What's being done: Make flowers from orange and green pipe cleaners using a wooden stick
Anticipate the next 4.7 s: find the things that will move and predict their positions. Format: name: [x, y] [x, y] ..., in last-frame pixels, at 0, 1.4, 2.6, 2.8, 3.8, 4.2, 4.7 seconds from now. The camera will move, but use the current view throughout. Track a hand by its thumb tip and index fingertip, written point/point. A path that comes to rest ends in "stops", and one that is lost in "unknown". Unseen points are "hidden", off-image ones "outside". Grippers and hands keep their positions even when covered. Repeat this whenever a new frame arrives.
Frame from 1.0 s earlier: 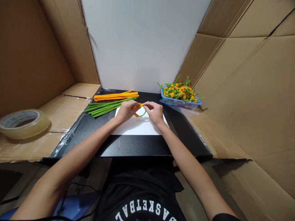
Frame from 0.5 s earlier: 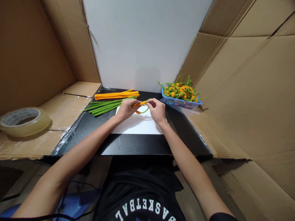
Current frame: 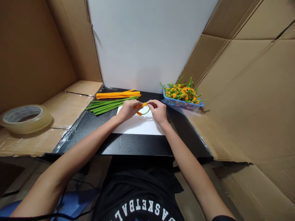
orange and green pipe cleaner flower: [144, 105] [156, 103] [149, 102] [150, 102] [148, 100] [149, 102] [148, 103]
left hand: [143, 107]/[143, 106] [135, 104]/[132, 106] [148, 103]/[146, 105] [148, 103]/[145, 104] [143, 104]/[144, 105] [144, 106]/[145, 106] [144, 108]/[142, 111]
right hand: [149, 104]/[146, 104] [168, 97]/[167, 101] [149, 101]/[148, 100] [149, 101]/[148, 100] [149, 102]/[147, 97] [146, 104]/[146, 101] [144, 105]/[145, 105]

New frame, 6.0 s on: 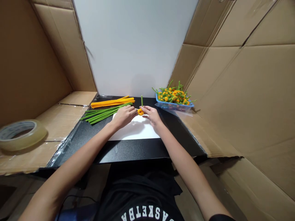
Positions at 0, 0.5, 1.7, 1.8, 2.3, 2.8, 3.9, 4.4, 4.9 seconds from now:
left hand: [138, 114]/[136, 114] [137, 113]/[136, 115] [140, 117]/[139, 119] [140, 117]/[140, 120] [139, 116]/[139, 119] [137, 115]/[136, 117] [136, 114]/[137, 114] stops

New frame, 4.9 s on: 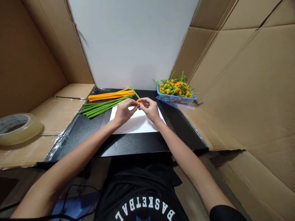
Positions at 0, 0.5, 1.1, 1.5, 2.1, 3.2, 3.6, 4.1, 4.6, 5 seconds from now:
left hand: [139, 105]/[138, 106] [138, 105]/[139, 106] [138, 105]/[138, 106] [135, 103]/[136, 104] [135, 106]/[136, 108] [136, 104]/[137, 106] [136, 105]/[137, 107] [133, 107]/[134, 107] [134, 109]/[136, 109] [133, 109]/[133, 110]

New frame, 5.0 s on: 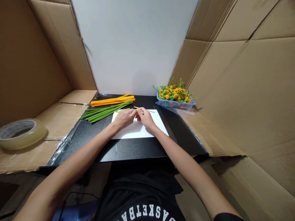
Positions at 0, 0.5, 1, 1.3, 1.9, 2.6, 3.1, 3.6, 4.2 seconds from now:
left hand: [133, 114]/[134, 115] [136, 112]/[136, 116] [132, 112]/[133, 113] [131, 115]/[133, 118] [132, 115]/[133, 118] [132, 116]/[133, 118] [131, 108]/[131, 108] [137, 110]/[137, 109] [139, 113]/[138, 109]
right hand: [137, 109]/[136, 111] [138, 110]/[137, 112] [137, 114]/[134, 112] [137, 115]/[135, 115] [138, 116]/[134, 114] [139, 116]/[134, 114] [141, 115]/[139, 114] [136, 113]/[135, 114] [138, 110]/[138, 109]

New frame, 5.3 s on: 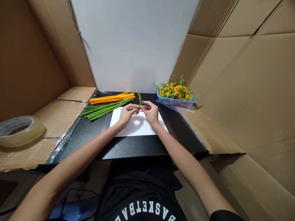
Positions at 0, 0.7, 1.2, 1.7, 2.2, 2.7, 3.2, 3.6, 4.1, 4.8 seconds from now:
left hand: [140, 110]/[138, 109] [141, 108]/[137, 108] [140, 106]/[135, 103] [138, 107]/[135, 106] [141, 108]/[137, 106] [140, 107]/[135, 108] [141, 108]/[136, 107] [141, 108]/[136, 107] [138, 105]/[133, 106] [136, 105]/[132, 108]
right hand: [140, 106]/[141, 103] [140, 107]/[135, 105] [139, 107]/[139, 106] [139, 108]/[137, 108] stops

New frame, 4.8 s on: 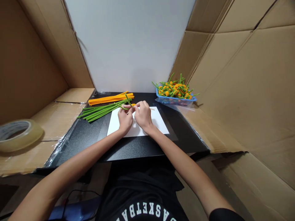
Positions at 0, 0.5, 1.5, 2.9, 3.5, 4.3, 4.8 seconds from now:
orange and green pipe cleaner flower: [133, 106] [136, 106] [135, 106] [136, 106] [138, 106] [138, 110] [136, 109]
left hand: [135, 105]/[131, 108] [138, 109]/[135, 108] [139, 109]/[136, 106] [140, 108]/[135, 108] [140, 108]/[136, 106] [136, 113]/[137, 113] [136, 111]/[134, 110]

